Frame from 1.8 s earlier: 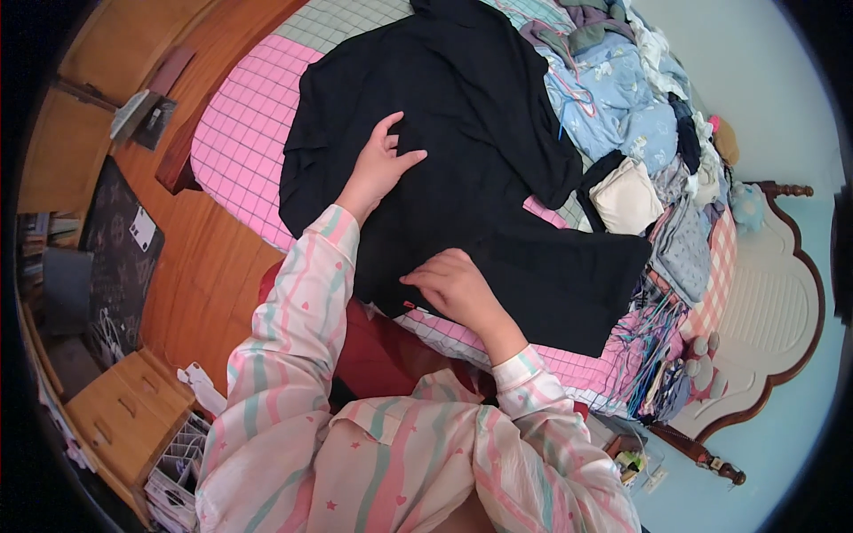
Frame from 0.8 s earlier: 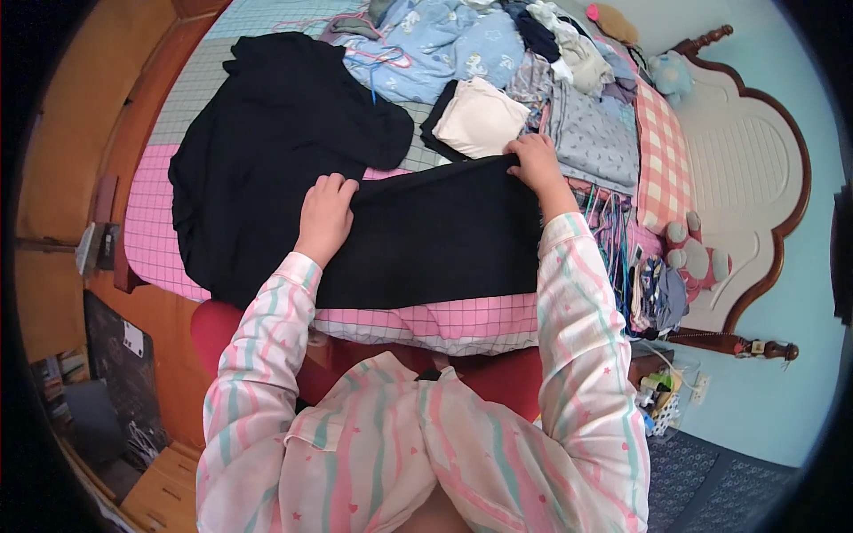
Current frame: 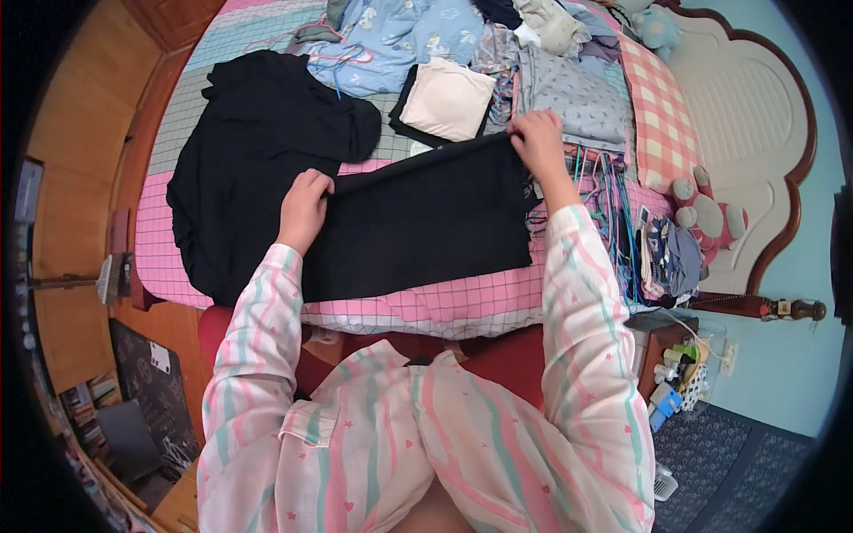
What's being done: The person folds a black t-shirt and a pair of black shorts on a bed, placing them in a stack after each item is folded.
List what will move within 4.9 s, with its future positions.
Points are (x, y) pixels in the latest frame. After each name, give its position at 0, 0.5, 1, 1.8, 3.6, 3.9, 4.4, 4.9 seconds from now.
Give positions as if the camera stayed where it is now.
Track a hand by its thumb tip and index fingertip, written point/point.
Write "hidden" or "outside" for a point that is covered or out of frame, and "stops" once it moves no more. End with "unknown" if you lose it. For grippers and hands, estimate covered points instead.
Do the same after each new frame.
black shorts with white and red lettering: (363, 237) (363, 247) (365, 247) (457, 231) (363, 242) stops
left hand: (321, 198)/(326, 191) (317, 225)/(323, 220) (315, 206)/(314, 199) (512, 145)/(505, 133) (330, 219)/(338, 203) (324, 217)/(330, 205) (325, 236)/(335, 227) (375, 188)/(365, 183)
right hand: (515, 139)/(514, 132) (517, 213)/(513, 208) (522, 169)/(521, 161) (508, 165)/(520, 141) (494, 222)/(486, 206) (506, 219)/(501, 210) (518, 216)/(513, 209) (518, 180)/(524, 175)

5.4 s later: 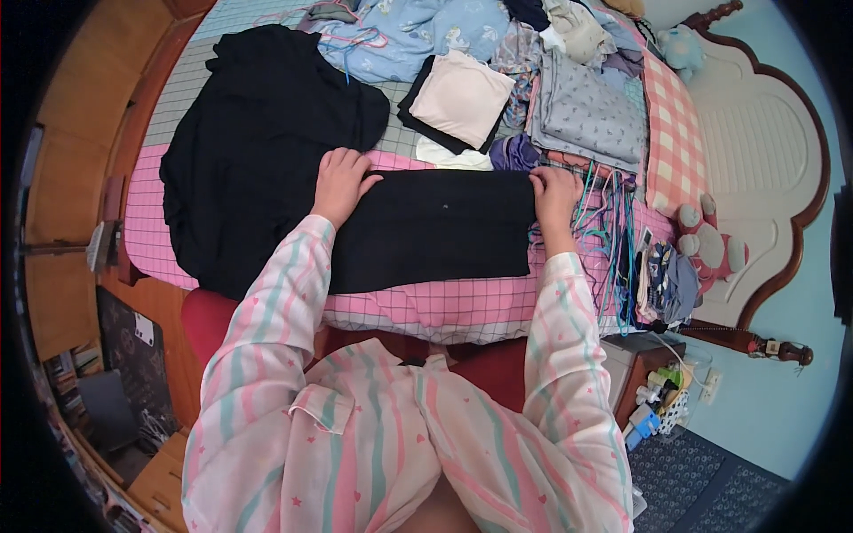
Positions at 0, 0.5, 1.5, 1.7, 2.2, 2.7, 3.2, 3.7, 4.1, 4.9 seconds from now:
black shorts with white and red lettering: (363, 236) (345, 229) (351, 240) (351, 240) (351, 240) (351, 240) (351, 240) (351, 240) (271, 251) (283, 245)
left hand: (376, 176)/(369, 168) (421, 235)/(430, 211) unknown
right hand: (531, 177)/(534, 173) (456, 208)/(458, 203) (460, 202)/(460, 201) (485, 200)/(478, 200) (456, 252)/(452, 253) (444, 340)/(440, 335) (385, 273)/(386, 266) (301, 242)/(282, 220) (269, 215)/(275, 206) (297, 199)/(297, 187)

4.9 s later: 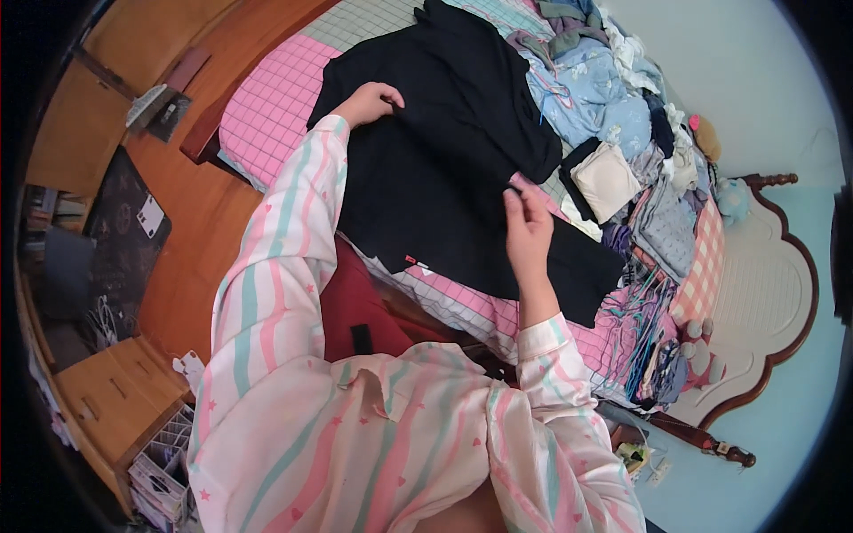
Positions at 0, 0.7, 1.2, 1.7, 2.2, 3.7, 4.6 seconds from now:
black shorts with white and red lettering: (460, 224) (467, 221) (463, 232) (462, 223) (488, 230) (464, 226) (463, 224)
left hand: (397, 114)/(396, 111) (382, 112)/(392, 116) (418, 148)/(407, 137) (407, 138)/(399, 126) (393, 176)/(419, 174) (412, 231)/(411, 224) (417, 220)/(407, 217)
right hand: (505, 196)/(505, 186) (442, 257)/(437, 247) (532, 210)/(538, 210) (537, 212)/(547, 214) (444, 242)/(435, 218) (483, 221)/(485, 204) (486, 233)/(485, 226)

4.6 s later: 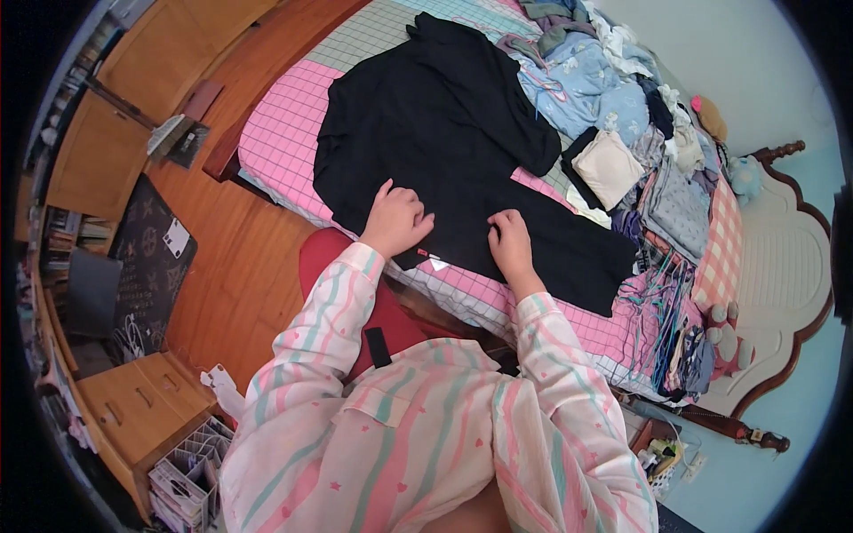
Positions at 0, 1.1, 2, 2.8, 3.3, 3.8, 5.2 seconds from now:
black shorts with white and red lettering: (469, 220) (463, 214) (486, 223) (469, 218) (431, 212) (479, 212) (533, 232)
left hand: (425, 219)/(416, 218) (395, 140)/(391, 133) (435, 182)/(435, 155) (455, 228)/(456, 196) (356, 211)/(341, 198) (360, 210)/(350, 197) (528, 281)/(536, 264)
right hand: (494, 229)/(493, 221) (475, 175)/(478, 166) (431, 198)/(448, 171) (474, 218)/(499, 193) (436, 222)/(438, 191) (423, 181)/(420, 166) (553, 194)/(545, 186)

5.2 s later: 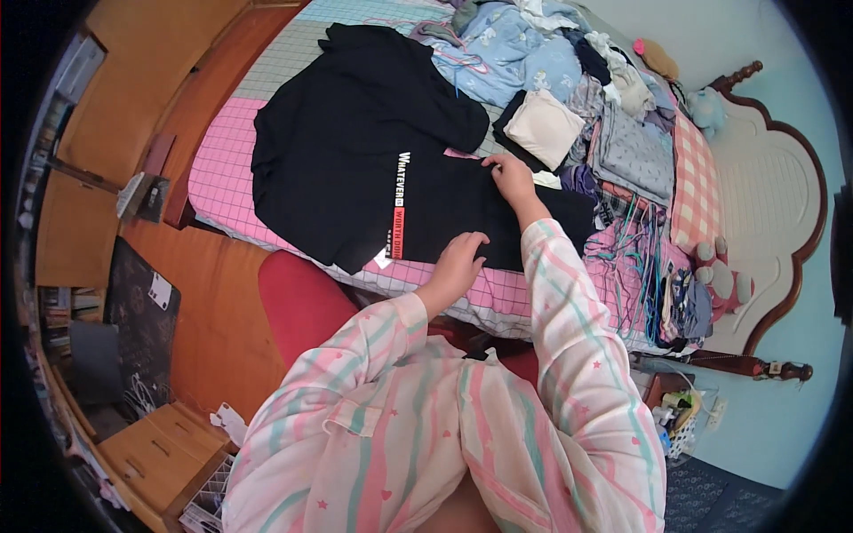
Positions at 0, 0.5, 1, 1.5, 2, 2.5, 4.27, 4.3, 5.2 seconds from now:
black shorts with white and red lettering: (480, 211) (471, 216) (495, 221) (495, 213) (490, 212) (525, 233) (459, 213) (457, 212) (469, 226)
left hand: (482, 261)/(485, 243) (418, 233)/(417, 220) (408, 232)/(397, 199) (393, 234)/(394, 203) (527, 241)/(539, 224) (567, 202)/(584, 206) (437, 197)/(442, 193) (439, 207)/(442, 201) (501, 187)/(502, 176)
right hand: (494, 169)/(485, 163) (480, 192)/(479, 174) (435, 233)/(445, 206) (469, 245)/(478, 223) (558, 274)/(573, 272) (552, 269)/(569, 261) (510, 259)/(508, 249) (513, 259)/(512, 250) (505, 273)/(508, 267)

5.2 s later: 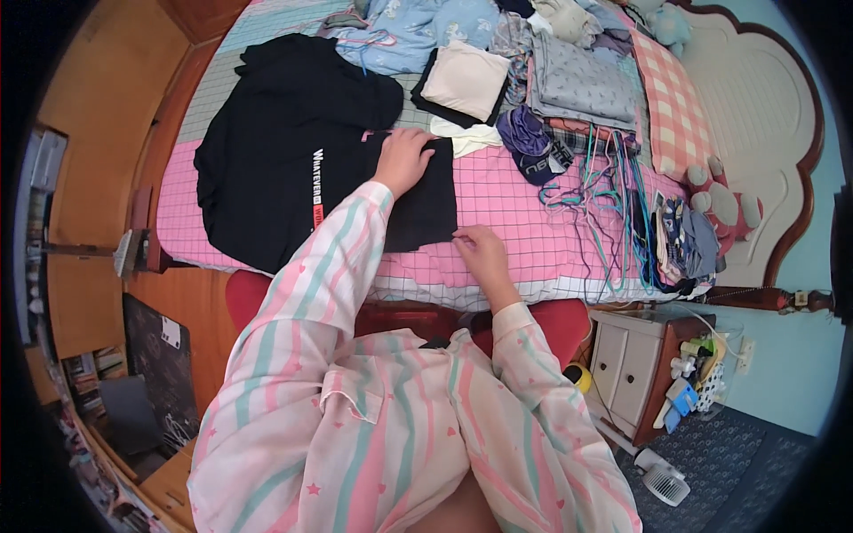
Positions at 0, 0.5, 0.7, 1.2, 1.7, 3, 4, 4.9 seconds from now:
black shorts with white and red lettering: (407, 203) (403, 203) (403, 205) (405, 204) (394, 199) (376, 188) (385, 192) (390, 184)
left hand: (431, 153)/(431, 141) (445, 156)/(447, 147) (439, 155)/(435, 151) (437, 147)/(434, 144) (409, 141)/(420, 128) (413, 244)/(403, 211) (336, 227)/(315, 203) (350, 236)/(328, 213)
right hand: (457, 242)/(459, 235) (454, 246)/(456, 242) (455, 246)/(456, 242) (453, 256)/(458, 252) (456, 253)/(459, 247) (380, 170)/(382, 144) (426, 212)/(430, 185) (317, 179)/(334, 136)

